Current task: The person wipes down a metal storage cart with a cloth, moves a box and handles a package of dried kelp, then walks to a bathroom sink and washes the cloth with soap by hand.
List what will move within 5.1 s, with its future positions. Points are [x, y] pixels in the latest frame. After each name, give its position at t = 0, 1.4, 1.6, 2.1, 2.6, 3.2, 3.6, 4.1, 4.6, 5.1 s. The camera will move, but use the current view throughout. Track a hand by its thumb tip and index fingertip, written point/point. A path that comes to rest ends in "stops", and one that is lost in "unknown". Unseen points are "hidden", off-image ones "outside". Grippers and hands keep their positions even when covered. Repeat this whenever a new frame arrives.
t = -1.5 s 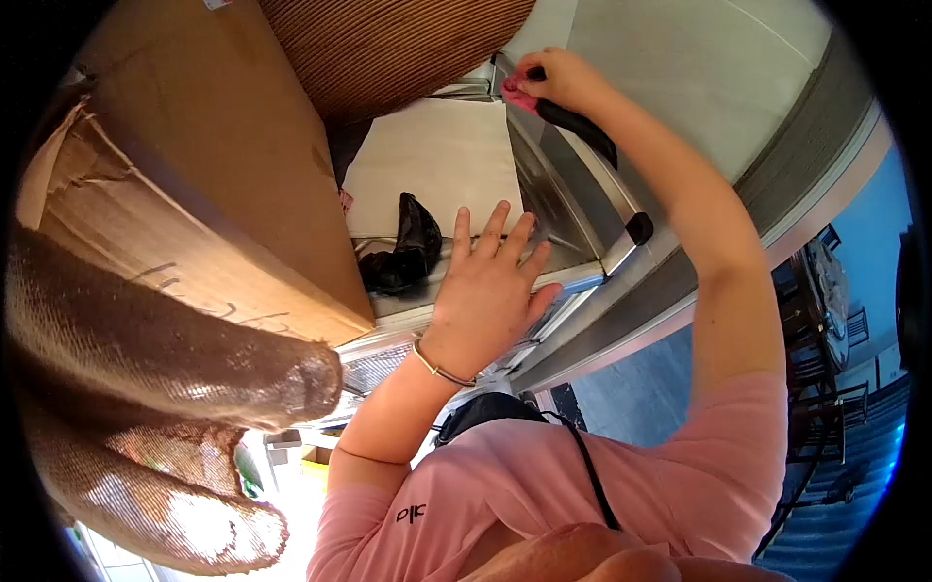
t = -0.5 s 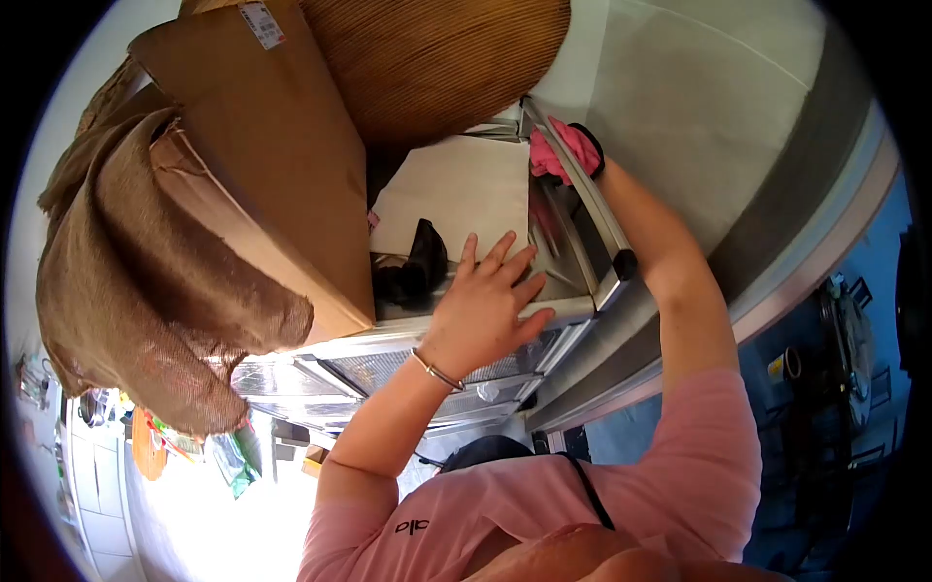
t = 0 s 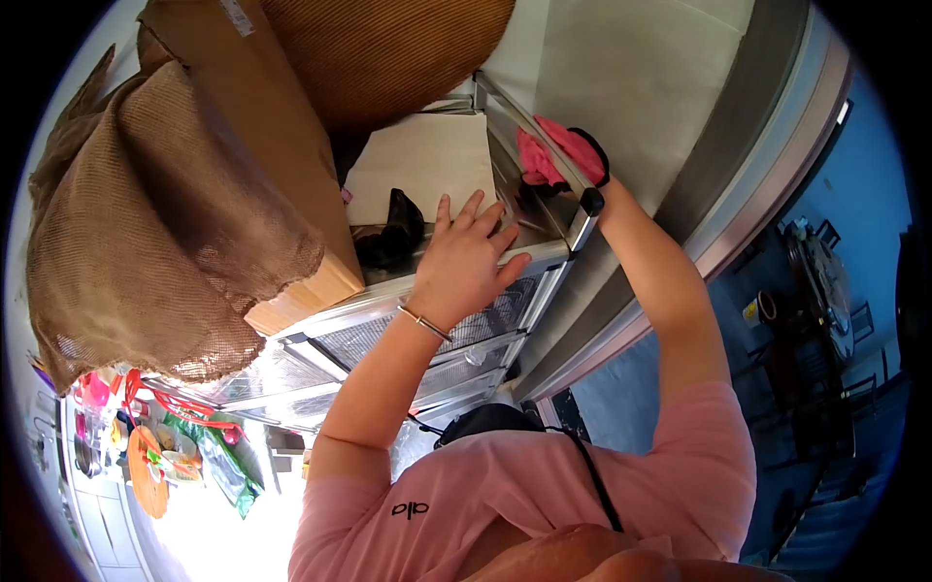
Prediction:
pink and black cleaning cloth: [559, 154] [520, 139] [498, 102] [538, 153] [490, 88] [500, 88] [554, 123] [639, 126] [559, 131] [510, 152]
left hand: [521, 256]/[515, 227] [522, 252]/[515, 221] [522, 251]/[513, 220] [519, 251]/[511, 221] [519, 252]/[509, 221] [523, 252]/[511, 223] [521, 253]/[512, 225] [523, 253]/[519, 204] [520, 247]/[502, 212] [520, 243]/[504, 208]
right hand: [537, 129]/[529, 137] [520, 129]/[517, 113] [495, 93]/[492, 81] [530, 146]/[525, 132] [484, 80]/[485, 67] [485, 69]/[493, 61] [543, 87]/[542, 91] [654, 81]/[617, 76] [564, 103]/[576, 103] [510, 150]/[506, 134]

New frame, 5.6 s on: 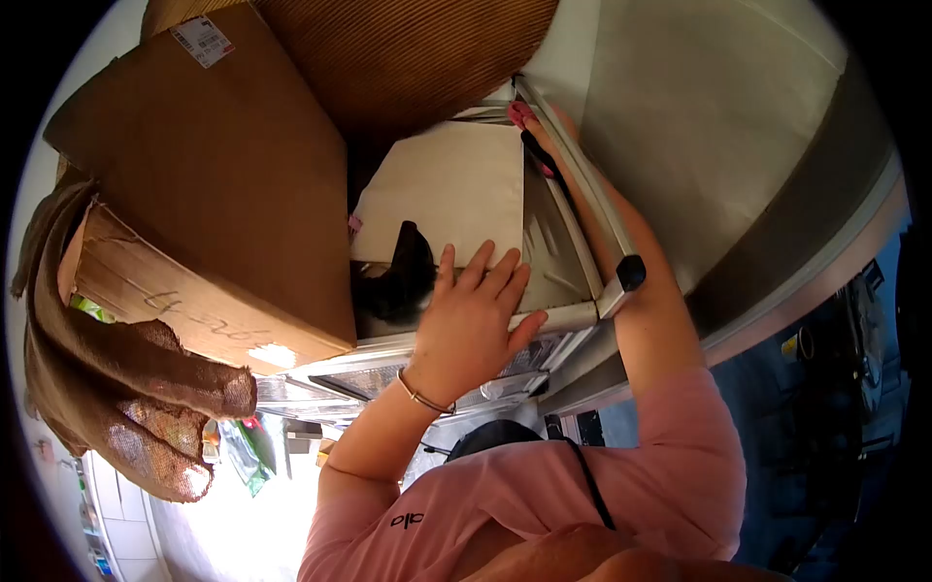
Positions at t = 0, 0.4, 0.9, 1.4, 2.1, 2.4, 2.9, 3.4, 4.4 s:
pink and black cleaning cloth: [526, 127] [529, 134] [570, 201] [599, 273] [595, 281] [588, 277] [643, 343] [617, 389] [575, 456]
left hand: [534, 308]/[520, 261] [535, 307]/[524, 265] [535, 312]/[524, 271] [535, 313]/[525, 269] [538, 313]/[529, 272] [535, 314]/[529, 272] [534, 325]/[532, 266] [529, 336]/[530, 267] [501, 315]/[506, 244]
right hand: [524, 117]/[531, 101] [527, 122]/[525, 109] [575, 205]/[572, 185] [604, 264]/[600, 246] [614, 286]/[589, 268] [610, 278]/[585, 262] [650, 346]/[644, 310] [615, 372]/[620, 339] [612, 401]/[592, 388]

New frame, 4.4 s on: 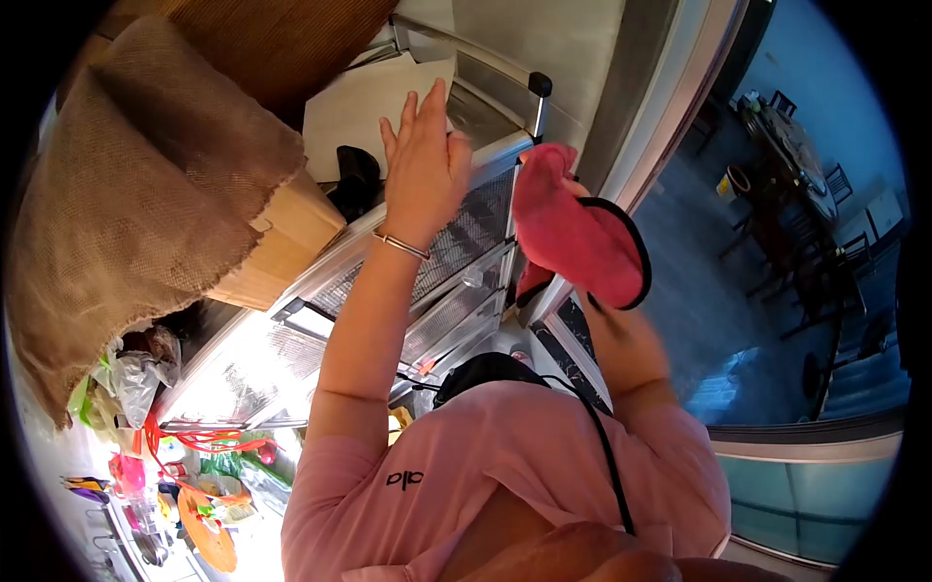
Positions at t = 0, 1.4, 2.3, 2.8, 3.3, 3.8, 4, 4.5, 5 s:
pink and black cleaning cloth: [575, 233] [505, 326] [310, 391] [471, 348] [478, 301] [505, 364] [507, 349] [494, 304] [405, 409]
cardboard box draped with burlap: [218, 189] [218, 189] [159, 192] [440, 59] [424, 51] [406, 50] stops
left hand: [458, 133]/[441, 82] [464, 326]/[471, 321] [205, 299]/[191, 286] [439, 179]/[360, 132] [441, 167]/[370, 131] [449, 287]/[389, 253] [472, 333]/[415, 294] [357, 457]/[320, 450] [314, 517]/[320, 514]
right hand: [576, 172]/[554, 163] [529, 265]/[496, 266] [223, 247]/[222, 91] [524, 91]/[500, 47] [498, 91]/[483, 59] [497, 369]/[471, 287] [497, 375]/[458, 322] [490, 274]/[474, 278] [379, 386]/[347, 379]

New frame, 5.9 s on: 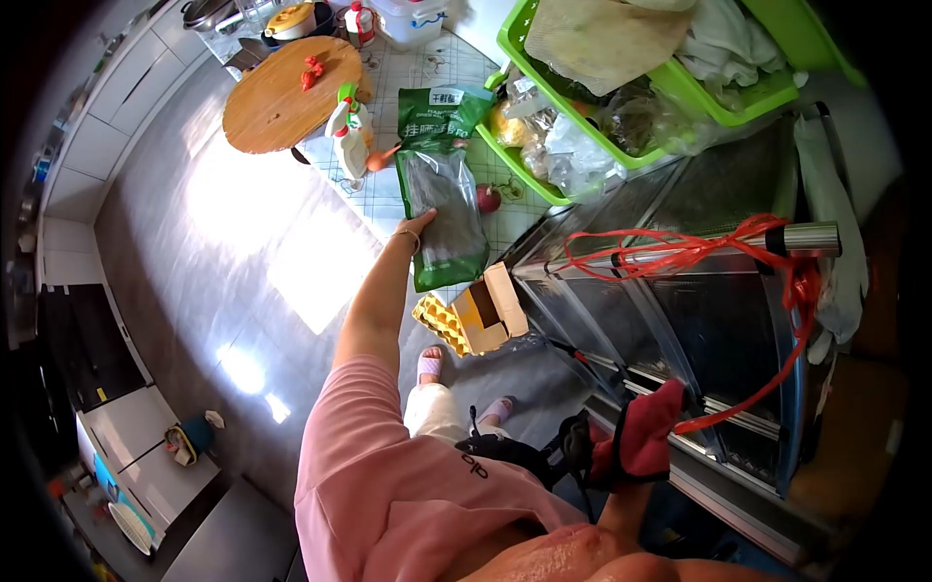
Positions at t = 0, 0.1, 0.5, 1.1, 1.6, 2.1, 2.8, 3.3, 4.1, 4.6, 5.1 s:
pink and black cleaning cloth: [633, 439] [632, 443] [635, 461] [603, 423] [539, 384] [528, 465] [535, 400] [534, 466] [591, 437] [561, 503] [664, 374]
green package of dried kelp: [441, 192] [446, 190] [452, 175] [441, 321] [499, 491] [471, 472] [575, 487] [474, 452] [269, 460] [406, 508] [362, 451]
left hand: [430, 209]/[422, 218] [440, 205]/[436, 214] [444, 191]/[439, 194] [420, 346]/[445, 317] [464, 451]/[488, 405] [449, 438]/[472, 388] [518, 457]/[539, 424] [452, 429]/[468, 378] [220, 396]/[268, 340] [378, 435]/[434, 377] [314, 406]/[360, 345]
right hand: [602, 421]/[640, 395] [605, 425]/[639, 402] [613, 434]/[640, 414] [644, 432]/[632, 395] [531, 392]/[566, 364] [538, 483]/[525, 482] [549, 407]/[526, 414] [558, 466]/[547, 461] [613, 421]/[617, 407] [540, 489]/[644, 482] [728, 375]/[686, 307]

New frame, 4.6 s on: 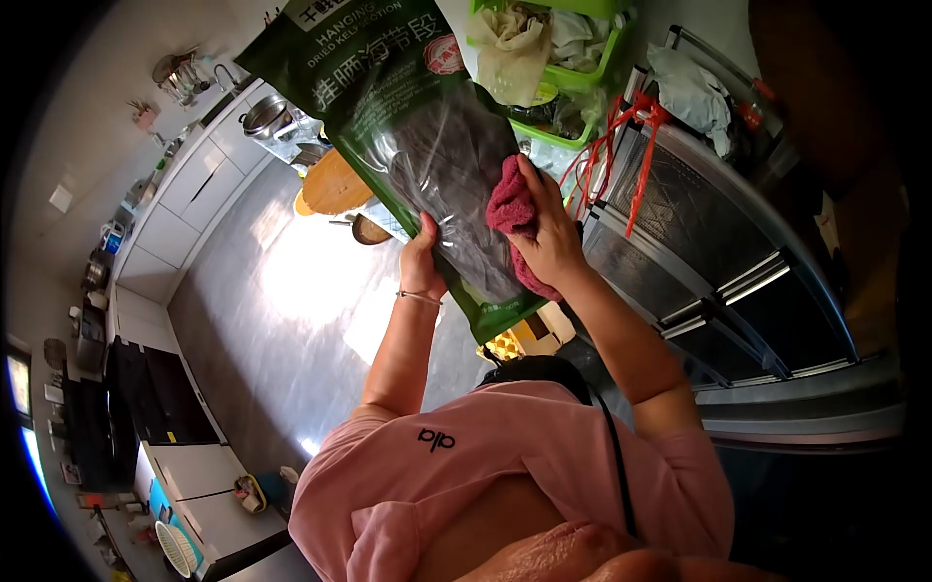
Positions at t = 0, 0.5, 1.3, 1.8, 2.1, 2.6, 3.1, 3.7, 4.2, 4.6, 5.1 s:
pink and black cleaning cloth: [517, 218] [599, 203] [565, 245] [530, 249] [542, 248] [547, 245] [511, 246] [542, 216] [509, 211] [534, 198] [622, 142]
green package of dried kelp: [422, 153] [411, 168] [392, 177] [392, 173] [398, 183] [334, 184] [339, 174] [368, 156] [438, 151] [475, 173] [496, 180]
left hand: [422, 210]/[449, 198] [393, 209]/[416, 195] [376, 207]/[401, 193] [387, 214]/[410, 202] [386, 217]/[409, 205] [352, 209]/[372, 179] [382, 196]/[399, 176] [371, 203]/[388, 199] [445, 213]/[449, 205] [463, 244]/[466, 232] [445, 249]/[448, 245]
right hand: [507, 222]/[525, 159] [617, 165]/[594, 167] [580, 208]/[548, 203] [522, 216]/[524, 199] [562, 201]/[539, 207] [559, 209]/[541, 181] [522, 195]/[517, 194] [574, 186]/[537, 183] [496, 193]/[516, 148] [529, 145]/[566, 98] [622, 96]/[610, 86]

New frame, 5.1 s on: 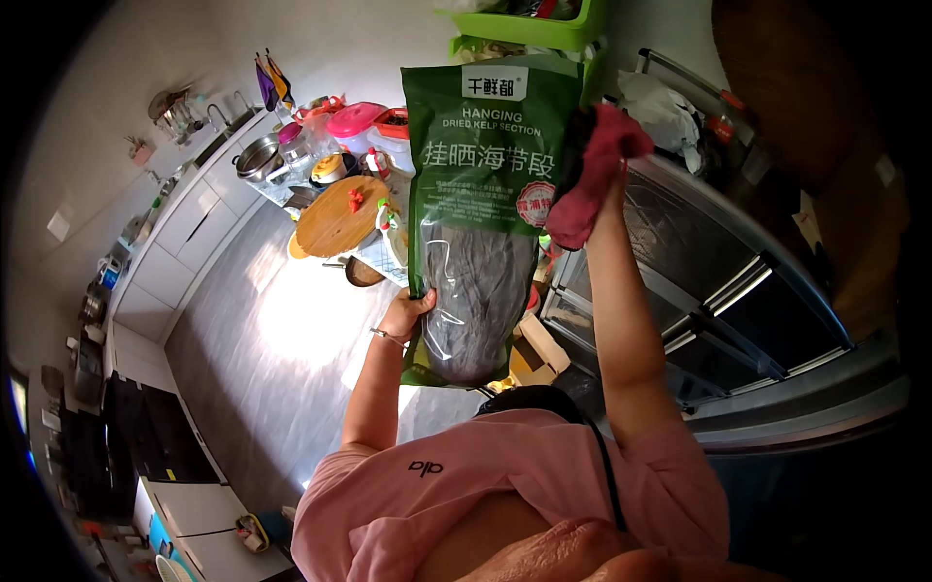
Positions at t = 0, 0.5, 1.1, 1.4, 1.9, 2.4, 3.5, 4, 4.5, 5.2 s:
pink and black cleaning cloth: [594, 172] [600, 130] [513, 179] [536, 163] [768, 155] [824, 388] [789, 521] [791, 532] [797, 548] [818, 528]
green package of dried kelp: [481, 218] [478, 230] [471, 273] [481, 275] [527, 213] [744, 101] [815, 123] [826, 172] [826, 172] hidden
left hand: [436, 287]/[439, 283] [432, 301]/[431, 305] [428, 295]/[429, 299] [426, 301]/[425, 306] [431, 275]/[429, 271] [743, 73]/[727, 60] [813, 117]/[797, 102] [880, 271]/[889, 253] [801, 513]/[803, 501] [844, 497]/[836, 505]
right hand: [592, 128]/[580, 119] [617, 102]/[615, 92] [513, 145]/[521, 62] [546, 107]/[563, 84] [814, 147]/[808, 135] [854, 388]/[849, 371] [807, 533]/[806, 530] [809, 545]/[808, 539] [798, 570]/[803, 559] [806, 559]/[805, 557]

